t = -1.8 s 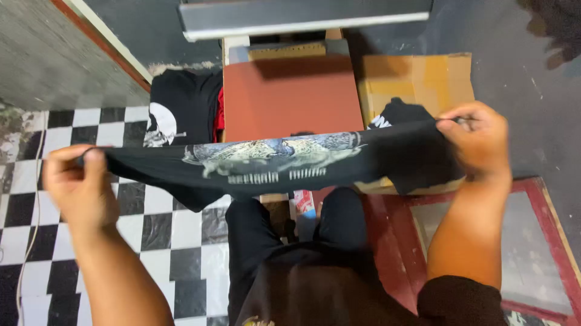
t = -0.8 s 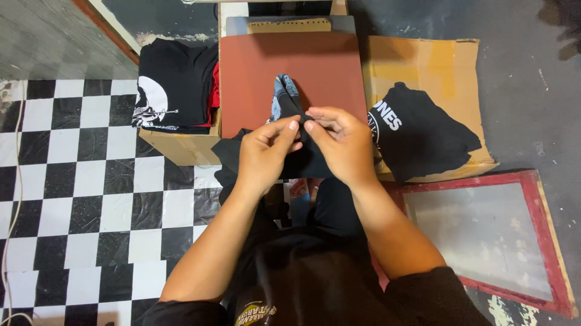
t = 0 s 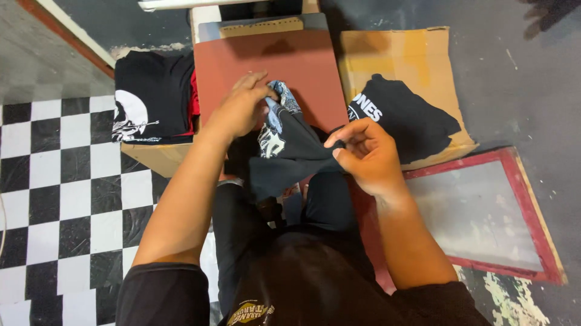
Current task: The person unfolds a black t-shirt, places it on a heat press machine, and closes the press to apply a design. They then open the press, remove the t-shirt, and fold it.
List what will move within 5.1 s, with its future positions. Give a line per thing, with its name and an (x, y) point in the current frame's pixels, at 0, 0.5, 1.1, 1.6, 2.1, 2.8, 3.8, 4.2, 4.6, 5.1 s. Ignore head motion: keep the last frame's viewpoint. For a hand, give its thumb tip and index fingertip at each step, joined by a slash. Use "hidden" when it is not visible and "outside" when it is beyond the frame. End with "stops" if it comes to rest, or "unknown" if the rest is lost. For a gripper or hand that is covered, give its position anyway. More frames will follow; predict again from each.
black t-shirt with blue graphic: (292, 145) (291, 165) (164, 198) (148, 184) (119, 72) (160, 87) stops
red-brown heat press platen: (272, 77) (272, 77) (272, 77) (272, 77) (272, 77) (287, 90) (281, 83) (277, 75) stops
left hand: (262, 109)/(274, 95) (223, 171)/(219, 158) (71, 211)/(56, 201) (45, 152)/(32, 147) (54, 109)/(39, 99) (229, 153)/(220, 144) (230, 155)/(215, 135) (230, 149)/(213, 130) (235, 149)/(224, 125) (241, 147)/(234, 126)
right hand: (337, 152)/(344, 137) (359, 153)/(363, 141) (216, 151)/(199, 142) (184, 133)/(177, 131) (175, 91)/(161, 84) (329, 133)/(333, 122) (342, 143)/(351, 121) (341, 137)/(350, 114) (325, 138)/(339, 108) (324, 142)/(327, 122)

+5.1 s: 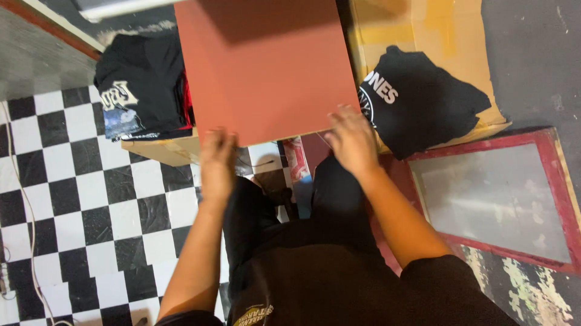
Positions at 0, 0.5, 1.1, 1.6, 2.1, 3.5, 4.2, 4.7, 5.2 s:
black Ramones t-shirt: (419, 101) (419, 101) (419, 101) (415, 97) (412, 97) (303, 185) (302, 190) (306, 201) (298, 203)
left hand: (236, 151)/(225, 130) (217, 156)/(204, 141) (238, 164)/(233, 152) (321, 164)/(323, 156) (327, 167)/(329, 158) (272, 212)/(272, 207) (301, 184)/(301, 174) (291, 183)/(287, 175) (274, 187)/(265, 189)
right hand: (326, 136)/(329, 114) (351, 126)/(356, 114) (375, 126)/(374, 124) (369, 131)/(375, 125) (435, 98)/(438, 97) (331, 157)/(341, 145) (317, 178)/(330, 177) (327, 179)/(331, 172) (331, 201)/(332, 188)

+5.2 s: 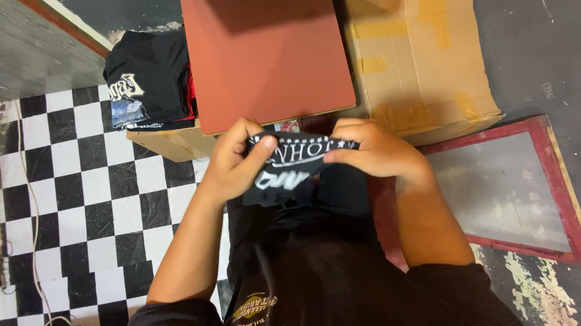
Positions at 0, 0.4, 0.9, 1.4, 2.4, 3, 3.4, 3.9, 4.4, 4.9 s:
black Ramones t-shirt: (298, 168) (303, 165) (320, 143) (291, 140) (272, 111) (293, 131) (322, 131) (333, 129) (310, 147) (288, 135)
left hand: (273, 142)/(265, 146) (262, 161)/(256, 150) (245, 146)/(242, 146) (198, 122)/(194, 130) (217, 70)/(228, 67) (281, 112)/(275, 76) (313, 161)/(306, 139) (285, 146)/(287, 137) (262, 135)/(269, 142) (273, 119)/(283, 110)
right hand: (328, 161)/(329, 149) (337, 135)/(339, 135) (404, 99)/(401, 100) (369, 119)/(371, 112) (329, 121)/(338, 105) (298, 137)/(304, 126) (333, 117)/(326, 104) (380, 84)/(377, 73) (369, 105)/(377, 101) (299, 179)/(296, 151)

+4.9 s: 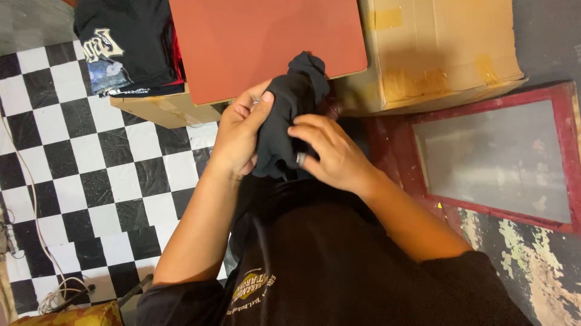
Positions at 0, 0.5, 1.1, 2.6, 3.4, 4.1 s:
black Ramones t-shirt: (286, 113) (307, 109) (264, 118) (315, 151) (314, 144) (338, 117)
left hand: (268, 94)/(280, 83) (293, 123)/(292, 104) (218, 81)/(223, 72) (293, 125)/(291, 117) (322, 125)/(310, 103) (274, 130)/(268, 125)
right hand: (299, 163)/(295, 132) (324, 85)/(325, 71) (299, 142)/(294, 122) (338, 140)/(342, 106) (329, 135)/(329, 97) (418, 76)/(422, 66)

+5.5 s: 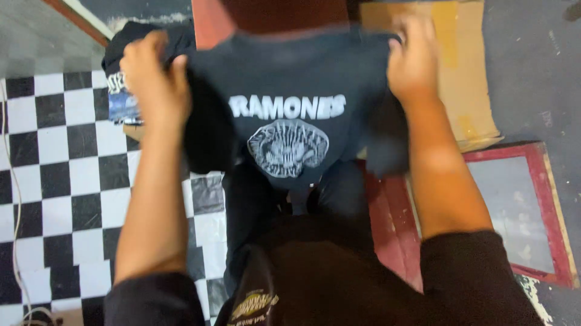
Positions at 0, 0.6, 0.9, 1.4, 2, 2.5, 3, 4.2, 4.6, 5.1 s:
black Ramones t-shirt: (289, 113) (287, 104) (289, 104) (286, 107) (293, 140) (293, 144) (293, 154) (285, 111) (290, 130) (294, 124)
left hand: (181, 61)/(163, 37) (207, 124)/(200, 127) (175, 124)/(167, 116) (219, 128)/(203, 130) (224, 172)/(211, 171) (220, 128)/(203, 118) (204, 141)/(202, 144) (206, 144)/(200, 150) (218, 157)/(222, 156) (163, 120)/(158, 85)
right hand: (397, 42)/(399, 24) (365, 114)/(371, 107) (397, 98)/(396, 92) (354, 116)/(367, 112) (361, 156)/(372, 152) (359, 113)/(366, 106) (386, 113)/(392, 116) (368, 125)/(377, 128) (367, 136)/(362, 129) (423, 98)/(419, 60)

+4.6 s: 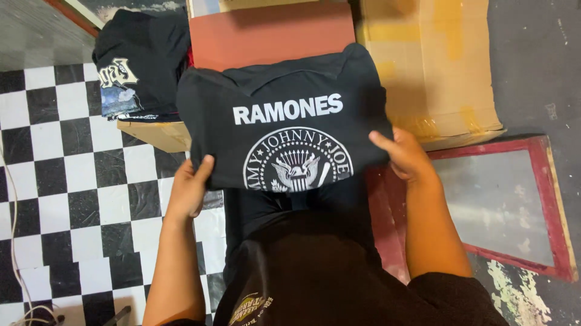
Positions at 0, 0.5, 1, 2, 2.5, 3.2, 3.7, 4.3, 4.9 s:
black Ramones t-shirt: (289, 131) (293, 131) (285, 74) (285, 99) (285, 107) (283, 107) (283, 105) (285, 99) (278, 52)
left hand: (214, 160)/(218, 159) (154, 127)/(148, 90) (196, 71)/(184, 63) (208, 145)/(199, 134) (213, 166)/(195, 158) (204, 162)/(199, 165) (231, 181)/(206, 152) (227, 178)/(207, 156) (220, 126)/(199, 105)
right hand: (368, 138)/(363, 130) (429, 102)/(425, 61) (362, 57)/(381, 53) (364, 134)/(371, 123) (368, 148)/(364, 134) (361, 147)/(367, 143) (351, 164)/(362, 137) (357, 159)/(363, 142) (349, 107)/(356, 90)

